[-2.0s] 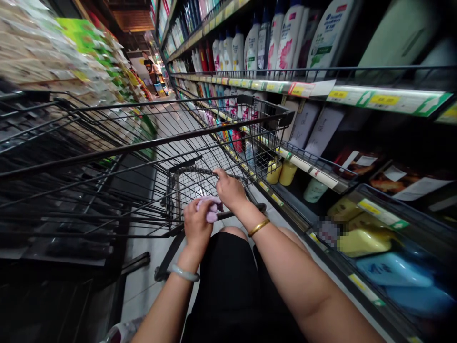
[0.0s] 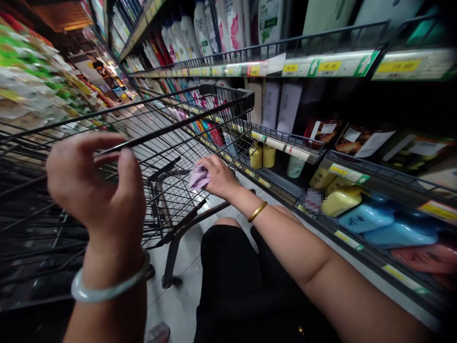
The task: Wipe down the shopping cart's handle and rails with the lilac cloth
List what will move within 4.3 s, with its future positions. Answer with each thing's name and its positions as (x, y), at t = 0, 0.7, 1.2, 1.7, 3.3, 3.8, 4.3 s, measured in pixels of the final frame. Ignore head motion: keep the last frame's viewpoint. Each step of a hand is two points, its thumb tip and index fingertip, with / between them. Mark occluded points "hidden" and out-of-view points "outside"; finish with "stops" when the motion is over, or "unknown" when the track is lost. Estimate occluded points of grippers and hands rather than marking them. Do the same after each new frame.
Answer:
lilac cloth: (199, 177) (221, 160) (237, 144) (242, 139) (207, 153) (190, 161) (194, 153)
black wire shopping cart: (150, 160) (138, 170) (132, 174) (134, 175) (147, 166) (132, 175) (117, 184)
left hand: (130, 154)/(120, 136) (199, 117)/(183, 131) (196, 116)/(181, 129) (196, 115)/(181, 131) (155, 137)/(146, 133) unknown
right hand: (202, 179)/(197, 167) (222, 166)/(222, 159) (236, 150)/(238, 143) (242, 143)/(243, 135) (211, 158)/(205, 147) (196, 163)/(187, 154) (190, 159)/(190, 150)

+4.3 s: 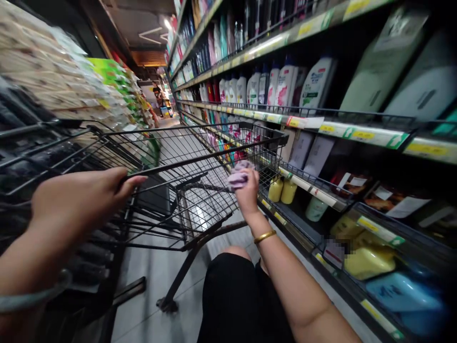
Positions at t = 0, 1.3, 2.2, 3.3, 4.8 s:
lilac cloth: (239, 175) (123, 180) (15, 206) (65, 192) (188, 151)
black wire shopping cart: (171, 186) (149, 213) (160, 218) (156, 204) (143, 166)
left hand: (143, 176)/(123, 194) (118, 192)/(122, 193) outside outside (107, 120)/(115, 140)
right hand: (234, 179)/(237, 172) (136, 188)/(122, 178) outside (53, 184)/(62, 158) (187, 127)/(192, 135)

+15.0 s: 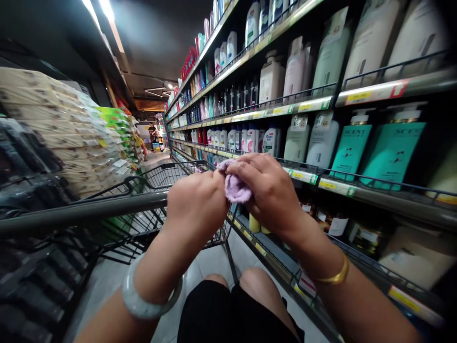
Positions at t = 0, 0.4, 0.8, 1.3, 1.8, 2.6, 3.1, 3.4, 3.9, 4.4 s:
lilac cloth: (236, 185) (227, 174) (212, 168) (200, 169) (167, 191) (99, 234) (148, 211) (143, 212) (132, 193) (121, 197)
black wire shopping cart: (171, 210) (163, 225) (150, 229) (143, 239) (123, 263) (104, 310) (112, 294) (123, 283) (136, 269) (134, 272)
left hand: (224, 185)/(218, 190) (171, 181)/(159, 193) (114, 189)/(105, 206) (124, 197)/(131, 203) (32, 223)/(36, 249) (12, 257)/(42, 259) (23, 249)/(48, 263) (22, 242)/(45, 262) (27, 237)/(32, 267) (25, 238)/(34, 268)
right hand: (238, 180)/(224, 170) (224, 175)/(212, 165) (214, 171)/(206, 167) (198, 173)/(201, 173) (174, 193)/(171, 187) (99, 233)/(96, 212) (150, 219)/(139, 201) (142, 220)/(138, 198) (119, 206)/(133, 199) (109, 206)/(118, 198)

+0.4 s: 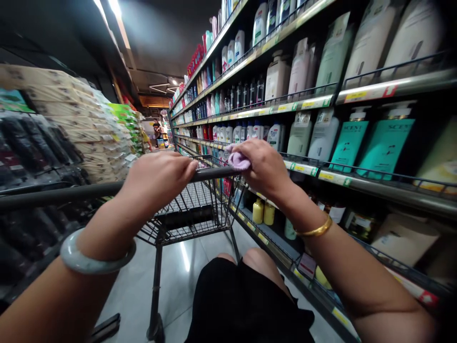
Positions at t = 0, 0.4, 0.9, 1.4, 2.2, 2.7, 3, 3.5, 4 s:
lilac cloth: (239, 160) (225, 156) (216, 156) (194, 171) (156, 194) (186, 181) (182, 182) (172, 170) (166, 171)
black wire shopping cart: (189, 198) (177, 202) (173, 210) (163, 223) (159, 246) (162, 238) (168, 232) (174, 225) (173, 227)
left hand: (196, 164)/(184, 175) (154, 169)/(142, 184) (161, 175)/(162, 182) (109, 187)/(104, 209) (116, 200)/(115, 212) (117, 197)/(117, 216) (115, 193)/(114, 216) (114, 193)/(107, 219) (113, 193)/(108, 219)
right hand: (237, 160)/(226, 153) (227, 157)/(220, 155) (216, 159)/(216, 159) (200, 172)/(196, 169) (159, 192)/(152, 179) (188, 186)/(179, 175) (183, 186)/(177, 173) (165, 177)/(171, 175) (160, 176)/(162, 173)

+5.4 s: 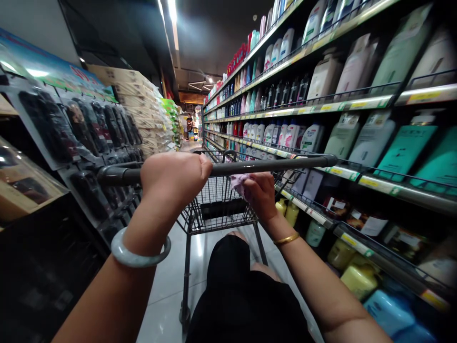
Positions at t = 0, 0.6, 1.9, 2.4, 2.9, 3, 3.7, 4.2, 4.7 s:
lilac cloth: (240, 183) (238, 160) (268, 161) (258, 163) (266, 180) (243, 185) (240, 186) (230, 193) (218, 197)
black wire shopping cart: (218, 192) (225, 190) (227, 191) (225, 190) (224, 190) (224, 192) (226, 193) (232, 190) (232, 190)
left hand: (201, 159)/(192, 173) (202, 155)/(187, 179) (202, 161)/(190, 182) (200, 159)/(187, 182) (202, 156)/(190, 175) (204, 156)/(191, 174) (203, 158)/(185, 173) (222, 209)/(230, 189) (219, 205)/(213, 181)
right hand: (244, 185)/(241, 184) (235, 163)/(232, 159) (268, 156)/(266, 154) (260, 173)/(258, 162) (269, 178)/(268, 165) (253, 181)/(251, 172) (244, 179)/(241, 172) (233, 174)/(231, 173) unknown

